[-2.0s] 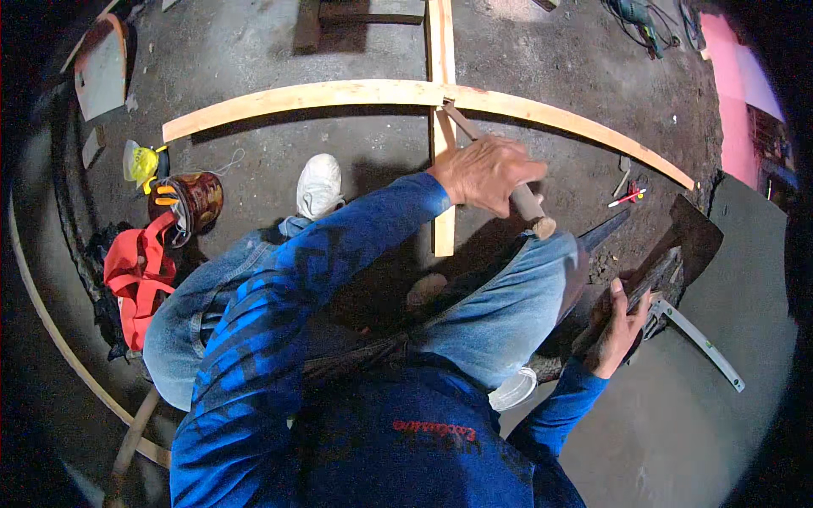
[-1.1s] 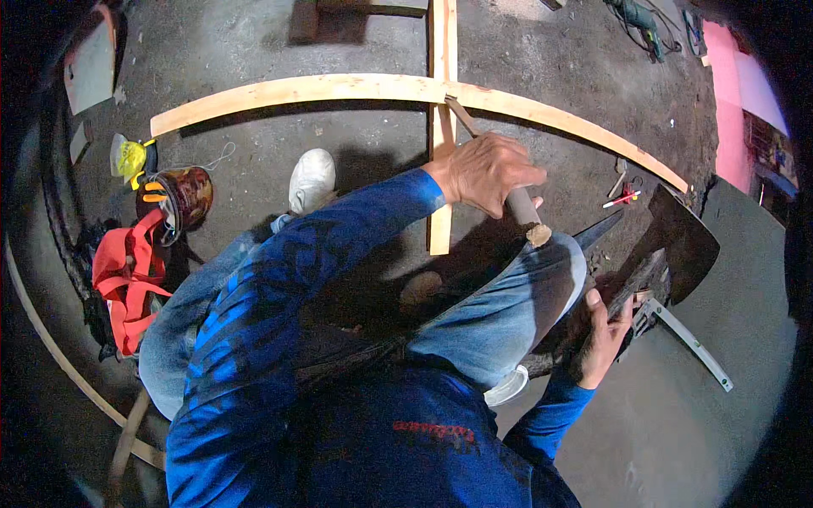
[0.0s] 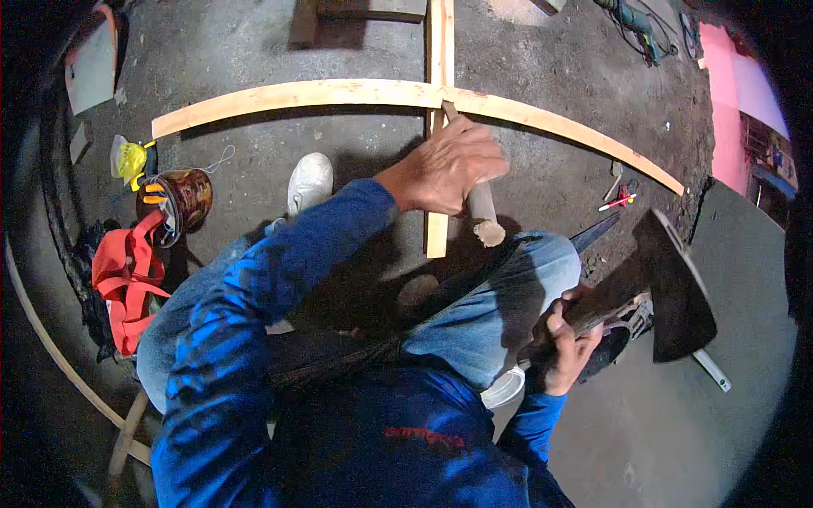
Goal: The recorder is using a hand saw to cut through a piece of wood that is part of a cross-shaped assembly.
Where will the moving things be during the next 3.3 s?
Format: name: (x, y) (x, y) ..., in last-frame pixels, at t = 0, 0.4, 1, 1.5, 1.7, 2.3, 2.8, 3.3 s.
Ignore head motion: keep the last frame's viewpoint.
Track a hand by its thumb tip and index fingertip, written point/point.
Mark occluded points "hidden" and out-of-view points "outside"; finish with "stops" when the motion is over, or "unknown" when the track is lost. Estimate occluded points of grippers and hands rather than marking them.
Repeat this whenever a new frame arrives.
wooden-handled chisel: (473, 175) (487, 159) (486, 138) (506, 141) (509, 140) (518, 127) (517, 143) (516, 140)
hatchet: (629, 290) (626, 364) (538, 241) (621, 246) (701, 431) (655, 239) (647, 234) (550, 220)
left hand: (476, 202)/(487, 180) (486, 184)/(498, 166) (502, 179)/(512, 152) (517, 169)/(526, 139) (520, 161)/(522, 140) (526, 151)/(528, 136) (513, 160)/(524, 122) (391, 116)/(374, 83)
right hand: (553, 319)/(563, 294) (563, 368)/(559, 333) (524, 300)/(523, 286) (559, 307)/(586, 267) (605, 323)/(631, 287) (576, 265)/(590, 251) (616, 247)/(606, 249) (601, 187)/(606, 160)

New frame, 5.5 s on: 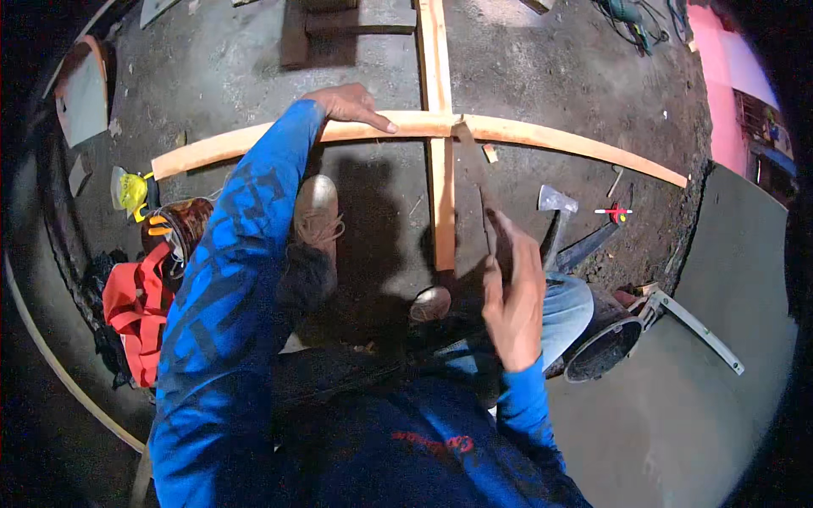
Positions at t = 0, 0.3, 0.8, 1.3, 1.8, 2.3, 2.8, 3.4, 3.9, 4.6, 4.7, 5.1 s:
wooden-handled chisel: (484, 193) (490, 233) (488, 210) (497, 146) (457, 73) (460, 73) (465, 76) (460, 73) (470, 68) (469, 70) (469, 68) (490, 61)
hatchet: (556, 226) (556, 226) (556, 226) (556, 226) (556, 226) (571, 230) (674, 242) (654, 219) (644, 209) (631, 202) (632, 201) (746, 215)
left hand: (390, 135)/(362, 130) (390, 120)/(366, 136) (373, 102)/(347, 97) (508, 164)/(509, 137) (496, 38)/(473, 53) (508, 61)/(478, 65) (514, 62)/(484, 69) (506, 55)/(474, 72) (515, 63)/(489, 71) (515, 65)/(486, 72) (514, 63)/(486, 71) (514, 74)/(494, 75)
right hand: (499, 264)/(507, 218) (502, 300)/(511, 266) (505, 260)/(508, 227) (623, 213)/(601, 186) (536, 260)/(543, 259) (553, 255)/(552, 255) (656, 249)/(634, 242) (621, 223)/(607, 202) (612, 213)/(602, 197) (600, 214)/(588, 199) (599, 216)/(587, 200) (714, 232)/(706, 197)

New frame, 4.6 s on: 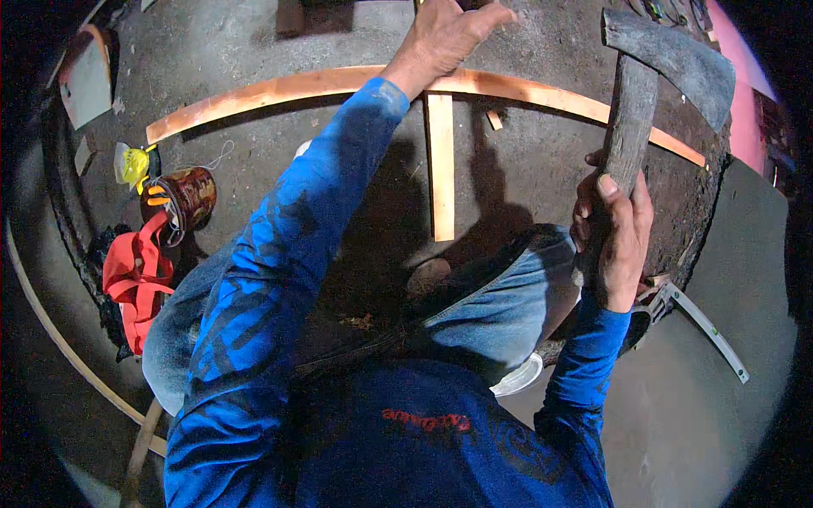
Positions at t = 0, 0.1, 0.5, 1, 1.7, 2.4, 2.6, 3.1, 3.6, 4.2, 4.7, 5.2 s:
wooden-handled chisel: (465, 28) (465, 27) (490, 21) (473, 31) (462, 38) (458, 40) (453, 45) (445, 141) (443, 157) (449, 160) (480, 189) (458, 180)
hatchet: (631, 121) (634, 123) hidden (735, 142) (637, 137) (584, 129) (616, 131) (608, 208) (560, 227) stops
notched wooden plank: (447, 81) (447, 81) (447, 81) (447, 81) (447, 81) (447, 81) (447, 81) (447, 81) (447, 81) (448, 100) (451, 110) (449, 102)
left hand: (510, 18)/(479, 26) (509, 17)/(480, 25) (510, 29)/(490, 32) (504, 35)/(487, 32) (500, 64)/(482, 45) (489, 56)/(476, 46) (487, 65)/(474, 52) (464, 140)/(461, 132) (460, 166)/(459, 135) (373, 119)/(378, 82) (370, 115)/(372, 93) (372, 122)/(374, 90)
right hand: (607, 177)/(595, 163) (606, 179)/(594, 164) (739, 200)/(727, 163) (681, 165)/(694, 115) (584, 142)/(607, 126) (550, 165)/(582, 142) (548, 165)/(578, 152) (590, 221)/(604, 220) (589, 217)/(605, 197) (434, 199)/(451, 184) (470, 238)/(488, 216) (454, 226)/(474, 198)

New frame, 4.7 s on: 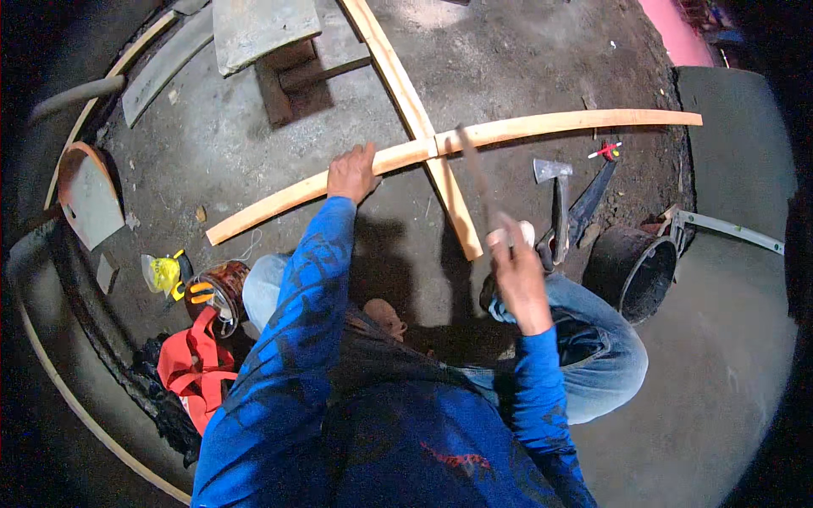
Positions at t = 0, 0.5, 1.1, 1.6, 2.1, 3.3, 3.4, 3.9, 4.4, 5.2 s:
wooden-handled chisel: (486, 197) (483, 221) (476, 223) (492, 210) (479, 217) (526, 206) (522, 207) (521, 205) (501, 203) (501, 203)
notched wooden plank: (436, 146) (435, 144) (437, 148) (439, 156) (439, 158) (438, 150) (437, 133) (431, 106) (433, 125) (432, 122)
metal nail: hidden hidden (427, 207) (427, 207) (427, 207) (427, 207) (427, 207) (427, 207) (413, 204) (392, 198)
left hand: (372, 173)/(368, 154) (377, 178)/(369, 151) (379, 183)/(369, 158) (386, 195)/(373, 170) (384, 191)/(374, 169) (381, 189)/(367, 162) (376, 173)/(363, 144) (364, 141)/(359, 110) (372, 164)/(365, 135) (378, 160)/(364, 136)
right hand: (495, 234)/(501, 214) (479, 233)/(484, 205) (484, 226)/(485, 200) (484, 207)/(484, 184) (505, 222)/(497, 199) (493, 231)/(512, 220) (486, 236)/(507, 222) (476, 230)/(495, 214) (421, 211)/(420, 205) (395, 207)/(404, 204)

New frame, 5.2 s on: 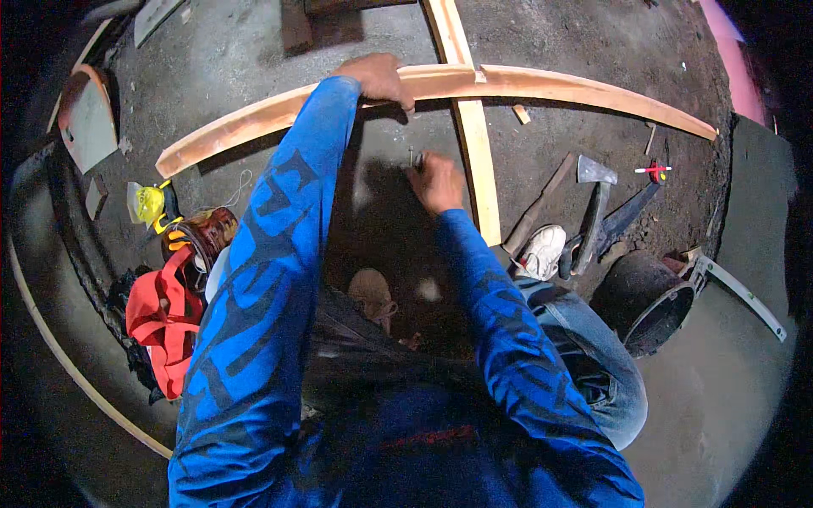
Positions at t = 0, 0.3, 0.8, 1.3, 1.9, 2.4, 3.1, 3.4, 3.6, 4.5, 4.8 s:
wooden-handled chisel: (537, 207) (537, 207) (537, 207) (537, 207) (537, 207) (537, 207) (546, 199) (560, 198) (578, 222) (633, 27) (610, 43)
notched wooden plank: (479, 80) (480, 80) (479, 74) (482, 73) (480, 73) (482, 73) (472, 75) (464, 79) (463, 82) (491, 86) (491, 86)
metal nail: (412, 157) (420, 141) (481, 80) (489, 84) (485, 79) (486, 80) (513, 160) stops
left hand: (404, 110)/(393, 81) (407, 114)/(393, 86) (415, 121)/(396, 100) (415, 119)/(404, 95) (413, 115)/(389, 92) (412, 112)/(389, 86) (408, 116)/(392, 84) (404, 125)/(394, 117) (408, 128)/(395, 104) (518, 3)/(490, 12) (518, 10)/(493, 16)
right hand: (412, 168)/(423, 167) (434, 141)/(435, 144) (488, 90)/(486, 95) (498, 94)/(497, 93) (498, 91)/(504, 90) (508, 91)/(511, 91) (518, 209)/(543, 207) (542, 202)/(554, 202) (570, 198)/(569, 188) (577, 223)/(592, 225) (576, 226)/(593, 230)

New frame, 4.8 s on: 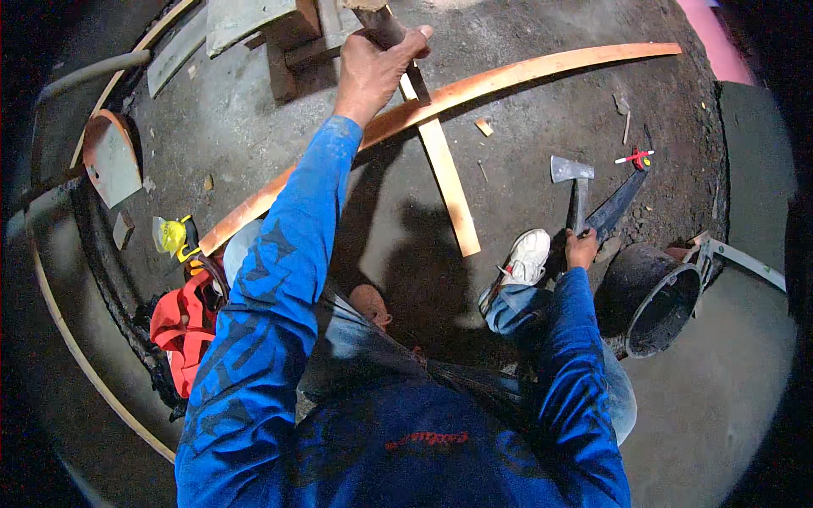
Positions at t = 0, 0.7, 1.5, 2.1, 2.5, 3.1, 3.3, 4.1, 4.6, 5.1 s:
wooden-handled chisel: (398, 48) (404, 52) (406, 59) (420, 62) (401, 82) (425, 77) (414, 66) (404, 72) (415, 50) (464, 86)
hatchet: (578, 203) (577, 198) (572, 90) (636, 74) (516, 79) (584, 107) (586, 106) (589, 104) (534, 164) (490, 130)
left hand: (428, 36)/(417, 47) (441, 40)/(426, 53) (438, 41)/(415, 59) (461, 56)/(435, 65) (444, 67)/(426, 69) (454, 79)/(431, 76) (437, 57)/(420, 64) (418, 11)/(412, 19) (427, 24)/(413, 32) (477, 88)/(473, 69)
right hand: (568, 229)/(586, 231) (566, 213)/(579, 220) (551, 120)/(546, 126) (637, 76)/(618, 67) (529, 114)/(557, 95) (530, 134)/(570, 98) (587, 67)/(610, 75) (579, 110)/(583, 114) (523, 166)/(526, 173) (480, 137)/(498, 133)

